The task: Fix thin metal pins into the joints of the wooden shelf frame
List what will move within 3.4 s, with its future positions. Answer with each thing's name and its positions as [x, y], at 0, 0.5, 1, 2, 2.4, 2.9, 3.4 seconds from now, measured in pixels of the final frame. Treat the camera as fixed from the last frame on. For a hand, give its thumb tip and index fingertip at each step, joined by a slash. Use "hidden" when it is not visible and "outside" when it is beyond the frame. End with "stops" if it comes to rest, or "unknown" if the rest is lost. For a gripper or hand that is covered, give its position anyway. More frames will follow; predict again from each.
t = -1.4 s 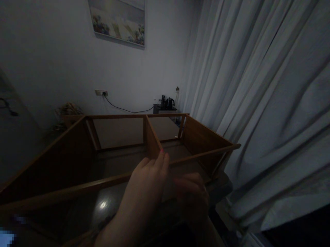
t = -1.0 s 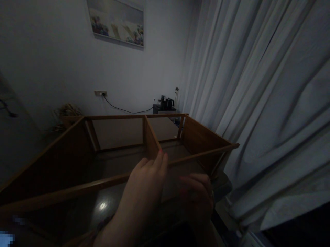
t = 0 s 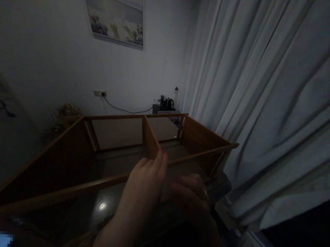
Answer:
thin metal hex key: hidden [169, 181] hidden hidden [171, 176] [173, 171] [174, 177]
right hand: [176, 193]/[172, 187] [173, 185]/[172, 186] [178, 186]/[180, 180] [177, 191]/[174, 183] [172, 188]/[172, 187] [181, 181]/[181, 176] [179, 183]/[178, 185]

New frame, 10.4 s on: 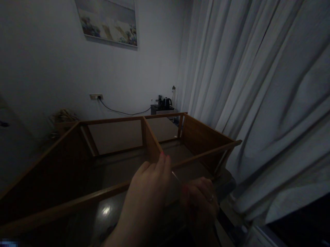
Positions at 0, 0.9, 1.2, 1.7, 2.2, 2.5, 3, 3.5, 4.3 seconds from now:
left hand: [161, 178]/[167, 159] [157, 177]/[167, 158] [156, 177]/[167, 158] [158, 176]/[168, 159] [157, 176]/[167, 159] [152, 176]/[167, 159] [155, 176]/[167, 159] [154, 176]/[166, 159] [156, 178]/[166, 159]
right hand: [187, 184]/[183, 196] [186, 179]/[183, 196] [181, 184]/[179, 197] [182, 183]/[181, 201] [183, 181]/[178, 178] [182, 187]/[177, 191] [178, 195]/[176, 192] [185, 181]/[182, 175] [182, 182]/[186, 201]

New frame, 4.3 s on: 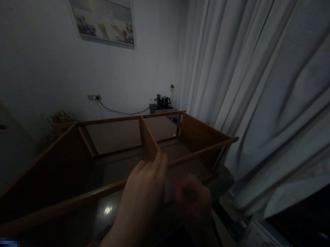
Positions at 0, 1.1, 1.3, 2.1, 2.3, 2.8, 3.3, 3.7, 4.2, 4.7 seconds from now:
right hand: [179, 178]/[182, 197] [170, 191]/[172, 192] [173, 189]/[171, 189] [181, 187]/[180, 186] [180, 182]/[179, 195] [177, 186]/[179, 179] [173, 196]/[175, 185] [177, 182]/[176, 178] [179, 181]/[176, 176] [180, 181]/[183, 195]

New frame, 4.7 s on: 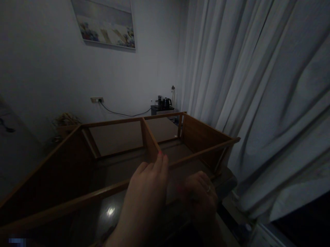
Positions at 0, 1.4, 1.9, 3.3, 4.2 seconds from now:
right hand: [181, 181]/[184, 196] [172, 191]/[174, 189] [175, 188]/[170, 187] [177, 195]/[168, 188] [173, 196]/[171, 192]

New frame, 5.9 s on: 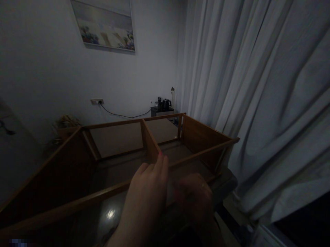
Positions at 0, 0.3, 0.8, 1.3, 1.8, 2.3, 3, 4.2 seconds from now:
right hand: [177, 188]/[177, 190] [175, 197]/[171, 189] [170, 192]/[173, 189] [183, 183]/[178, 177] [180, 184]/[180, 200] [180, 194]/[181, 184] [181, 185]/[181, 179] [168, 199]/[173, 189]

